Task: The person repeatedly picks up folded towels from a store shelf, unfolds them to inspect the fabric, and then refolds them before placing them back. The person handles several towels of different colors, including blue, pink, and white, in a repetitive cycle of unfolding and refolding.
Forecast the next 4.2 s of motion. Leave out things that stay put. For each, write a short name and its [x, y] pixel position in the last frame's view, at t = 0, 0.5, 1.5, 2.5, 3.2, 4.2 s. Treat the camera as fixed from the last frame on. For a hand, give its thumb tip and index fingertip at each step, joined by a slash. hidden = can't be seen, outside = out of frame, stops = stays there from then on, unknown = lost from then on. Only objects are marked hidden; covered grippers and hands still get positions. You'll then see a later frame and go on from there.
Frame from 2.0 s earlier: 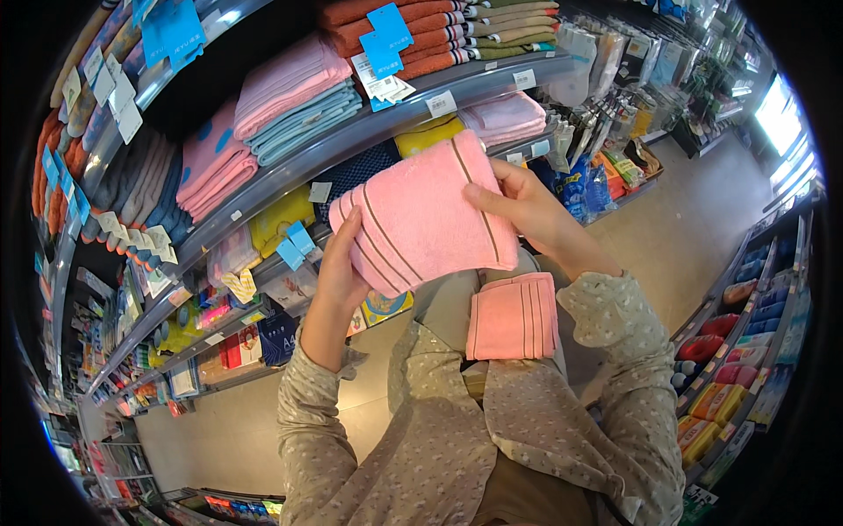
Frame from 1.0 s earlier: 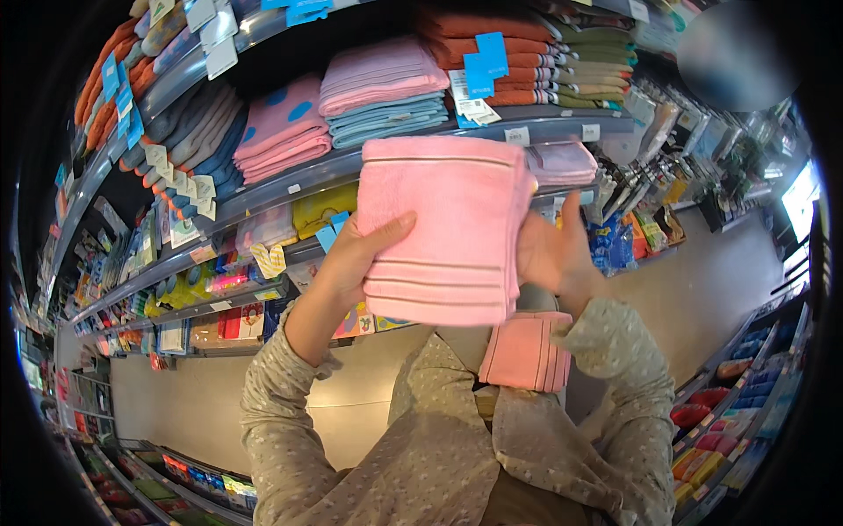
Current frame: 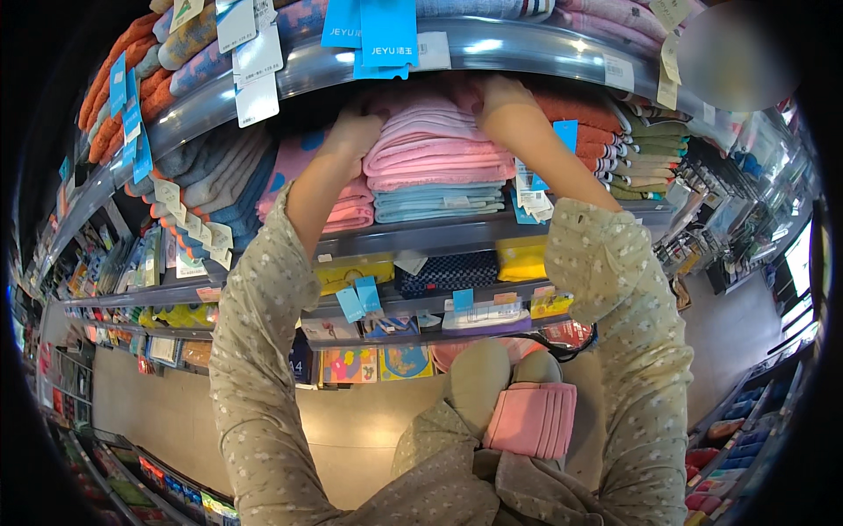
pink striped towel: [532, 421] [532, 421] [537, 422] [518, 385] [516, 375] [534, 342]
left hand: [386, 111]/[379, 95] [416, 128]/[418, 106] [523, 445]/[539, 425] [537, 411]/[532, 372] [525, 392]/[531, 367] [452, 338]/[490, 331]
right hand: [478, 111]/[477, 95] [412, 123]/[424, 111] [563, 451]/[563, 440] [536, 394]/[546, 368] [532, 401]/[551, 365] [652, 354]/[644, 332]

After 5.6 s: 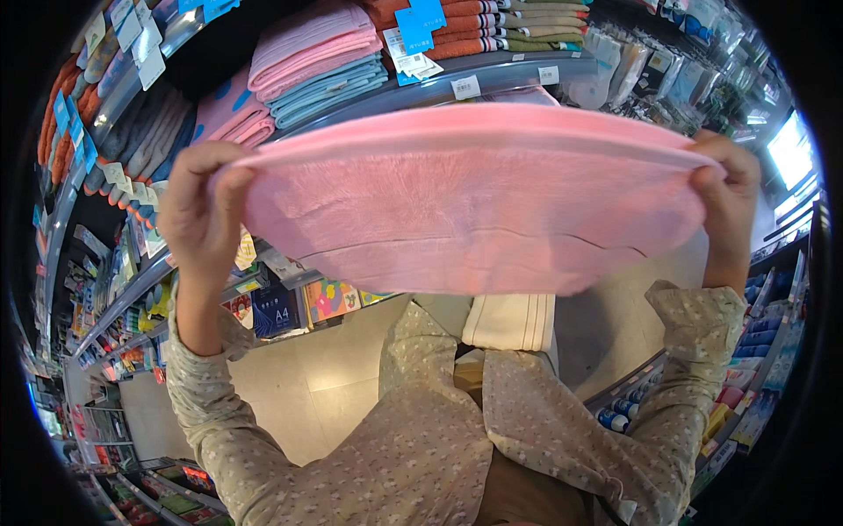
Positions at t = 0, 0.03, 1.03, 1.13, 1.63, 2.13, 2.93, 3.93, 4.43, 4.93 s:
pink striped towel: [472, 204] [475, 205] [464, 285] [463, 284] [469, 288] [458, 281] [443, 254] [427, 262] [423, 264] [442, 251]
left hand: [257, 165]/[251, 151] [251, 157]/[247, 137] [387, 304]/[391, 296] [388, 307]/[395, 297] [400, 311]/[399, 304] [403, 277]/[401, 267] [370, 271]/[413, 244] [389, 298]/[416, 265] [365, 279]/[394, 256] [390, 242]/[420, 228]
right hand: [688, 167]/[678, 150] [699, 164]/[686, 144] [543, 298]/[540, 291] [544, 297]/[541, 292] [529, 303]/[527, 290] [459, 268]/[463, 262] [472, 250]/[463, 228] [462, 254]/[465, 242] [635, 267]/[634, 264] [510, 226]/[491, 219]

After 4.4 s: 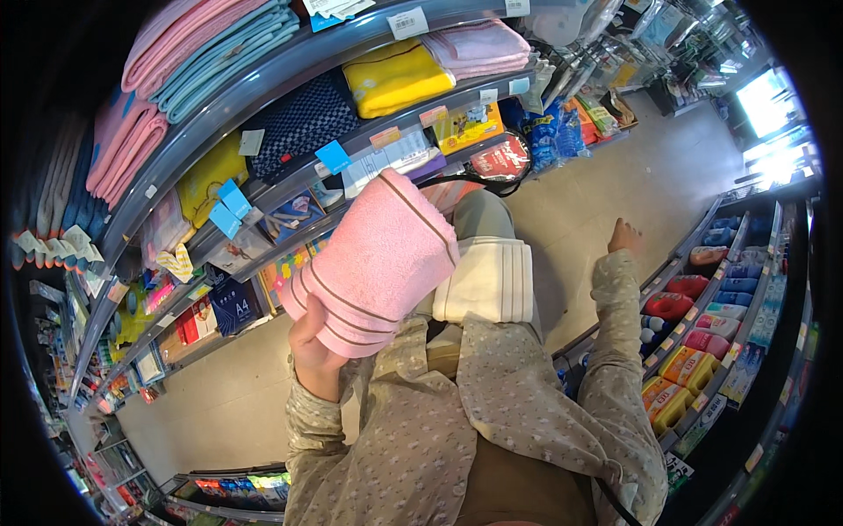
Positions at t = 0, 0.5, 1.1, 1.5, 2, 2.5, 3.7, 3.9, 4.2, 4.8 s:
pink striped towel: [375, 263] [397, 245] [389, 249] [394, 265] [399, 267] [396, 260] [350, 225] [306, 231] hidden [143, 6]
left hand: [306, 300]/[338, 256] [327, 248]/[364, 217] [369, 288]/[373, 279] [359, 262]/[365, 257] [365, 267]/[358, 267] [356, 260]/[356, 243] [276, 235]/[299, 208] [245, 270]/[276, 222] [86, 79]/[125, 51] [147, 23]/[142, 15]
right hand: [614, 218]/[612, 214] [482, 202]/[454, 190] [432, 283]/[427, 272] [419, 238]/[418, 242] [424, 239]/[433, 244] [418, 238]/[410, 213] [389, 178]/[367, 168] [357, 143]/[338, 147] outside outside

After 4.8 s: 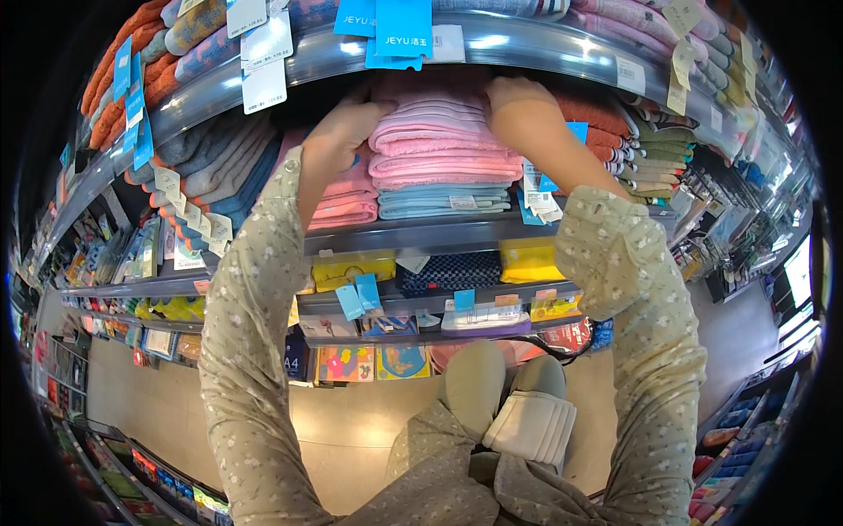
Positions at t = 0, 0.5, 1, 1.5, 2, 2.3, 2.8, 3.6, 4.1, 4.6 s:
pink striped towel: [435, 116] [447, 150] stops
white striped towel: [531, 426] [531, 426] [531, 426] [553, 407] [510, 391] [492, 399] [492, 404] [535, 362] [558, 368] [614, 433]
left hand: [390, 105]/[378, 86] [434, 110]/[426, 109] [443, 198]/[434, 149] [518, 417]/[523, 411] [502, 421]/[503, 402] [491, 443]/[485, 389] [438, 404]/[443, 392] [459, 305]/[464, 299] [412, 298]/[419, 281] [602, 423]/[619, 367]
right hand: [486, 100]/[488, 98] [436, 107]/[445, 100] [574, 393]/[588, 378] [553, 423]/[561, 417] [487, 444]/[511, 416] [501, 413]/[497, 405] [553, 408]/[548, 404] [647, 374]/[650, 369] [669, 361]/[674, 348] [617, 406]/[636, 381]

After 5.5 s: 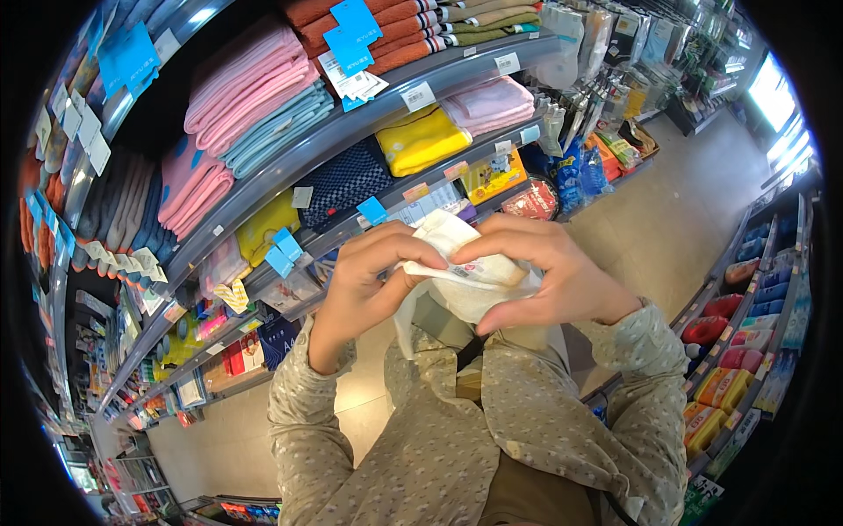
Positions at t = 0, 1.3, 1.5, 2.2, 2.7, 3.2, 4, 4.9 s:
white striped towel: [464, 274] [424, 203] [454, 237] [453, 208] [465, 203] [478, 313] [464, 241] [475, 297]
left hand: [431, 269]/[438, 260] [261, 189]/[265, 165] [300, 184]/[311, 170] [273, 169]/[282, 155] [303, 163]/[304, 147] [411, 385]/[413, 378] [326, 251]/[321, 237] [387, 287]/[384, 281]
right hand: [478, 290]/[472, 266] [610, 185]/[622, 168] [598, 184]/[613, 174] [610, 162]/[626, 168] [616, 144]/[624, 136] [561, 372]/[558, 365] [604, 216]/[606, 201] [556, 272]/[555, 264]

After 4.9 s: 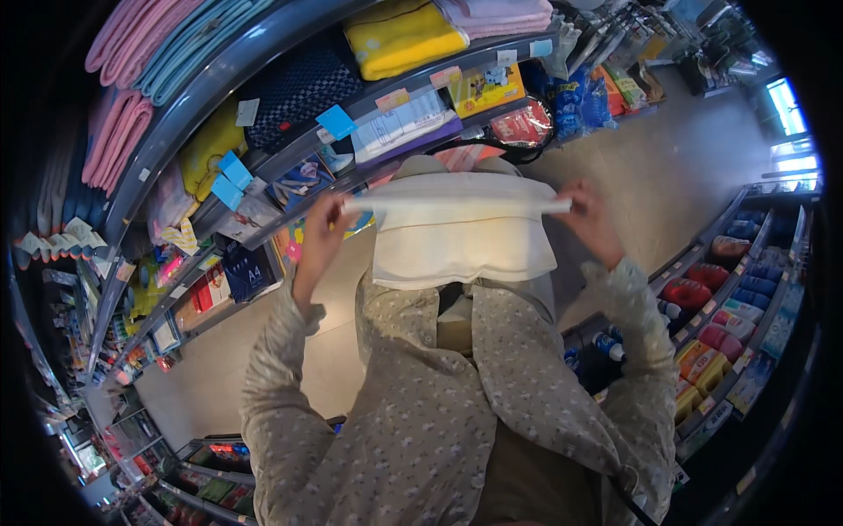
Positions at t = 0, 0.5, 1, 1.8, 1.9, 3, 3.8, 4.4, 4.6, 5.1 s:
white striped towel: [461, 230] [460, 238] [461, 239] [458, 242] [457, 242] [460, 244] [379, 269] [413, 272] [411, 275] [401, 185]
left hand: [354, 213]/[351, 206] [376, 284]/[375, 270] [387, 281]/[374, 258] [380, 293]/[394, 277] [381, 297]/[396, 280] [408, 254]/[382, 223] [334, 163]/[349, 150] [390, 228]/[434, 212] [381, 216]/[434, 200] [356, 207]/[377, 174]
right hand: [558, 212]/[558, 202] [552, 270]/[550, 258] [546, 268]/[548, 265] [542, 276]/[536, 265] [542, 278]/[536, 267] [526, 249]/[543, 226] [450, 354]/[425, 329] [446, 254]/[426, 229] [438, 248]/[425, 224] [423, 139]/[423, 128]

